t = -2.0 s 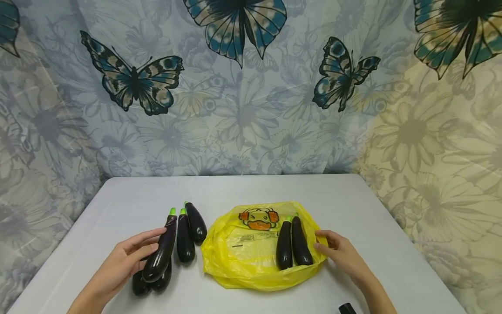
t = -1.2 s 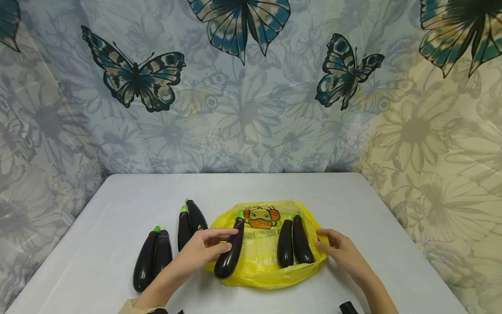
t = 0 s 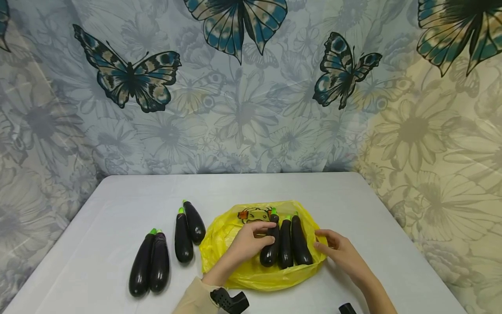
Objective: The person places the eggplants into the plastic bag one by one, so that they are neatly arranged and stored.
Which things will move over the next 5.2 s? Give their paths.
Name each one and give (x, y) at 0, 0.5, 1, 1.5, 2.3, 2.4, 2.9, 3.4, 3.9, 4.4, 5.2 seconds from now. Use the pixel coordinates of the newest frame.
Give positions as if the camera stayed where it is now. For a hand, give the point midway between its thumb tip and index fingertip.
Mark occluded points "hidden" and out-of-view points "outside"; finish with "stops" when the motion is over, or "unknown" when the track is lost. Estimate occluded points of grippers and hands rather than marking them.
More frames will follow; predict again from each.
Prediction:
dark purple eggplant: (271, 242) (269, 245) (268, 245) (269, 245) (269, 246) (269, 246) (269, 247) (269, 247) (256, 245) stops
left hand: (283, 233) (282, 236) (281, 237) (281, 236) (280, 235) (279, 234) (279, 235) (279, 235) (262, 228) (168, 234) (142, 241)

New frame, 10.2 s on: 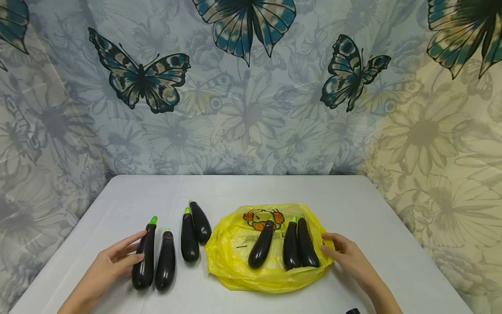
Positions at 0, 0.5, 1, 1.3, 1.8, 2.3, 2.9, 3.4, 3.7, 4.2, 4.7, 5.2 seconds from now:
dark purple eggplant: (261, 245) (261, 245) (261, 245) (261, 245) (261, 245) (261, 245) (261, 245) (261, 245) (261, 245) (269, 248) (277, 247) (274, 246)
dark purple eggplant: (145, 256) (145, 256) (151, 255) (164, 254) (214, 256) (256, 249) (275, 243) (264, 235) (262, 237) (254, 242) (262, 244) (261, 245)
left hand: (149, 241) (150, 242) (156, 239) (169, 237) (224, 240) (268, 233) (288, 230) (278, 223) (274, 223) (269, 230) (276, 233) (276, 234)

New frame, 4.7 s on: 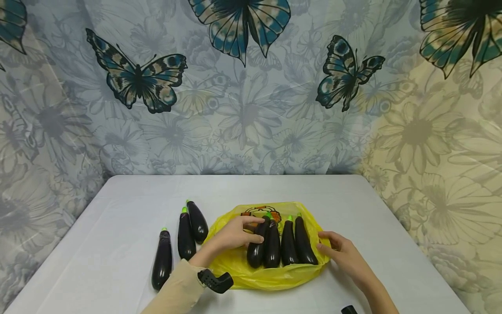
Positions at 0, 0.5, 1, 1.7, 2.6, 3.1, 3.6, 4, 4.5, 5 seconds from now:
left hand: (272, 231) (272, 233) (271, 234) (248, 238) (160, 237) (159, 240) (162, 242) (164, 243) (167, 242) (171, 244)

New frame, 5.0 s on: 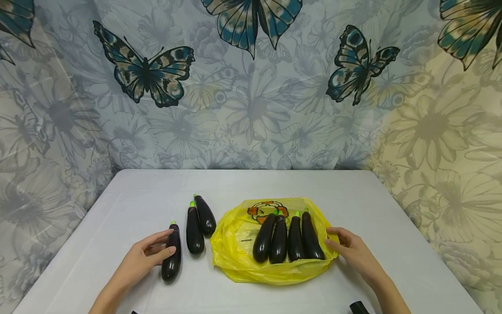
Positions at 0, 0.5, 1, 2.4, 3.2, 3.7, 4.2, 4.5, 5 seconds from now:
dark purple eggplant: (172, 253) (171, 253) (171, 253) (167, 251) (166, 247) (171, 248) (179, 245) (192, 244) (230, 235)
left hand: (180, 238) (183, 243) (183, 243) (172, 238) (173, 238) (177, 239) (186, 236) (202, 234) (240, 228)

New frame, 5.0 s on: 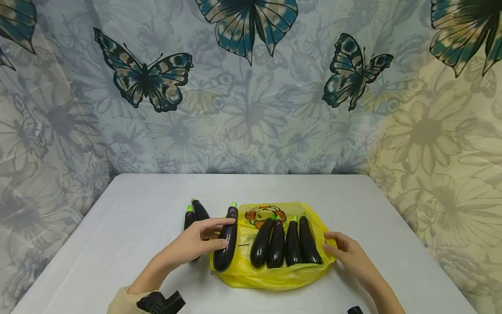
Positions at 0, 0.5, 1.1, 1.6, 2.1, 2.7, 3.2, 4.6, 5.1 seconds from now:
dark purple eggplant: (227, 239) (244, 233) (242, 236) (244, 243) stops
left hand: (237, 232) (256, 226) (256, 231) (258, 234) (259, 236) (259, 238) (259, 238) (257, 235) (217, 229)

